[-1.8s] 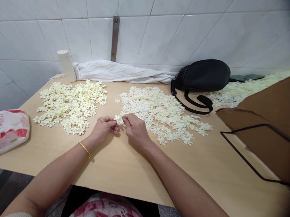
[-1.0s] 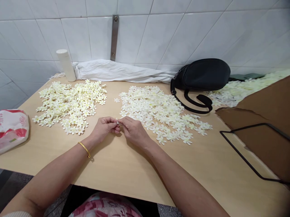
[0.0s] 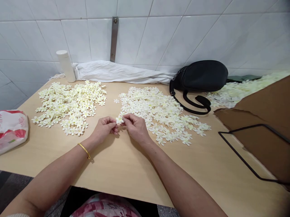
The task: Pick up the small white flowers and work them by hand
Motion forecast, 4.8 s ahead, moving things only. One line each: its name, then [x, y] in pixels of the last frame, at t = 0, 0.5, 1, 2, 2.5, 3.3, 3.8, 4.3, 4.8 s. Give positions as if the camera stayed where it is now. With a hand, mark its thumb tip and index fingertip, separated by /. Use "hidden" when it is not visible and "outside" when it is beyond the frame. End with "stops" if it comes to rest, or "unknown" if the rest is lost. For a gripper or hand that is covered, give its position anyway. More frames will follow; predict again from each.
left hand: [118, 123]/[116, 124] [114, 127]/[114, 128] [117, 120]/[116, 123] [117, 123]/[117, 125] [116, 123]/[117, 126] [117, 123]/[116, 124] [114, 123]/[113, 125] [115, 121]/[113, 126] [121, 124]/[119, 130]
right hand: [123, 119]/[121, 121] [127, 115]/[127, 116] [122, 124]/[115, 123] [122, 123]/[117, 125] [120, 124]/[116, 127] [120, 123]/[114, 125] [125, 118]/[123, 120] [126, 118]/[123, 120] [122, 119]/[120, 122]

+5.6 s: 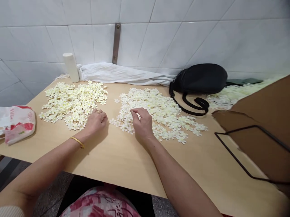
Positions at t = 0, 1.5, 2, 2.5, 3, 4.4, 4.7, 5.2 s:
left hand: [105, 118]/[106, 121] [117, 114]/[118, 115] [114, 116]/[111, 115] [117, 115]/[112, 114] [116, 112]/[112, 112] [115, 112]/[118, 116] [118, 115]/[119, 117] [119, 119]/[117, 121]
right hand: [133, 112]/[128, 114] [125, 117]/[122, 115] [124, 118]/[120, 115] [119, 114]/[116, 112] [117, 114]/[113, 107] [117, 116]/[112, 113] [119, 113]/[112, 112] [118, 115]/[110, 111]

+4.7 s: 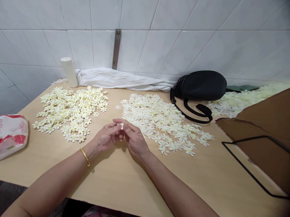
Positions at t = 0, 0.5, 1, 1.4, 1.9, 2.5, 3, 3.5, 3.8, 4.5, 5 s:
left hand: [122, 126]/[123, 128] [123, 130]/[120, 132] [126, 138]/[124, 139] [118, 130]/[119, 127] [120, 130]/[118, 127] [122, 130]/[123, 130] [120, 127]/[118, 126] [122, 127]/[120, 128] [119, 126]/[118, 126] [119, 123]/[118, 127] [122, 126]/[120, 128]
right hand: [123, 124]/[115, 122] [123, 126]/[113, 121] [121, 127]/[118, 133] [120, 126]/[113, 124] [118, 129]/[115, 116] [122, 125]/[117, 127] [118, 129]/[114, 116] [120, 127]/[111, 123] [121, 127]/[112, 118] [120, 126]/[115, 122] [118, 128]/[115, 115]

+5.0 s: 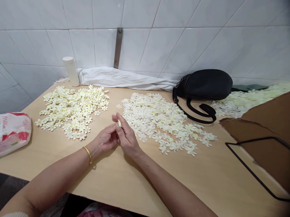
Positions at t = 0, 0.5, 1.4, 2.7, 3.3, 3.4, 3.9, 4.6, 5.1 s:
small white flower: [119, 123] [133, 120] [119, 126] [118, 126] [117, 127] [118, 126] [111, 120] [108, 117] [108, 118]
left hand: [122, 125]/[120, 127] [126, 125]/[122, 138] [120, 124]/[117, 128] [118, 124]/[117, 127] [116, 126]/[117, 127] [116, 126]/[118, 127] [110, 122]/[108, 121] [107, 119]/[105, 119] [107, 119]/[105, 119]
right hand: [118, 126]/[115, 114] [129, 120]/[125, 123] [120, 126]/[119, 123] [121, 128]/[118, 130] [122, 127]/[120, 131] [122, 126]/[120, 130] [127, 124]/[126, 128] [112, 135]/[112, 131] [114, 137]/[114, 140]

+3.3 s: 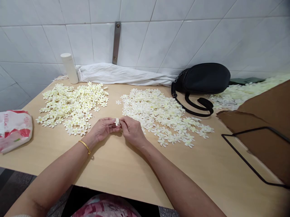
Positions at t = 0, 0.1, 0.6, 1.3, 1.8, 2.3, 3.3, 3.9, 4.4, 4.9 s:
small white flower: [117, 122] [118, 121] [110, 116] [108, 113] [107, 113] [108, 114] [116, 121] [118, 120] [111, 115] [109, 113]
left hand: [116, 121]/[117, 122] [116, 121]/[117, 122] [110, 117]/[108, 117] [107, 114]/[105, 115] [107, 115]/[105, 115] [107, 115]/[105, 115] [116, 117]/[116, 122] [117, 122]/[117, 122] [110, 117]/[107, 116] [108, 116]/[106, 114]
right hand: [122, 122]/[119, 126] [122, 121]/[120, 125] [126, 119]/[126, 123] [112, 130]/[112, 126] [113, 132]/[114, 134] [116, 129]/[112, 122] [122, 125]/[119, 128] [123, 120]/[121, 125] [126, 125]/[122, 127] [118, 130]/[112, 128]

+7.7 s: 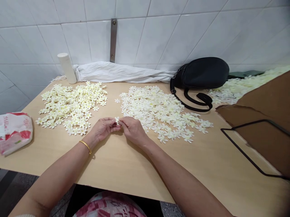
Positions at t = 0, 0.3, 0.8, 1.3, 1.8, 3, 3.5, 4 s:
small white flower: [117, 120] [117, 120] [117, 121] [118, 121] [110, 115] [117, 120] stops
left hand: [116, 122]/[116, 122] [115, 120]/[117, 121] [116, 119]/[116, 121] [117, 117]/[116, 120] [109, 113]/[107, 117] [116, 116]/[115, 121] [116, 120]/[116, 121] [118, 122]/[117, 121]
right hand: [121, 122]/[120, 127] [120, 121]/[121, 127] [121, 121]/[122, 127] [121, 120]/[121, 125] [127, 120]/[125, 124] [122, 122]/[119, 126] [120, 121]/[118, 124] [123, 122]/[119, 125]

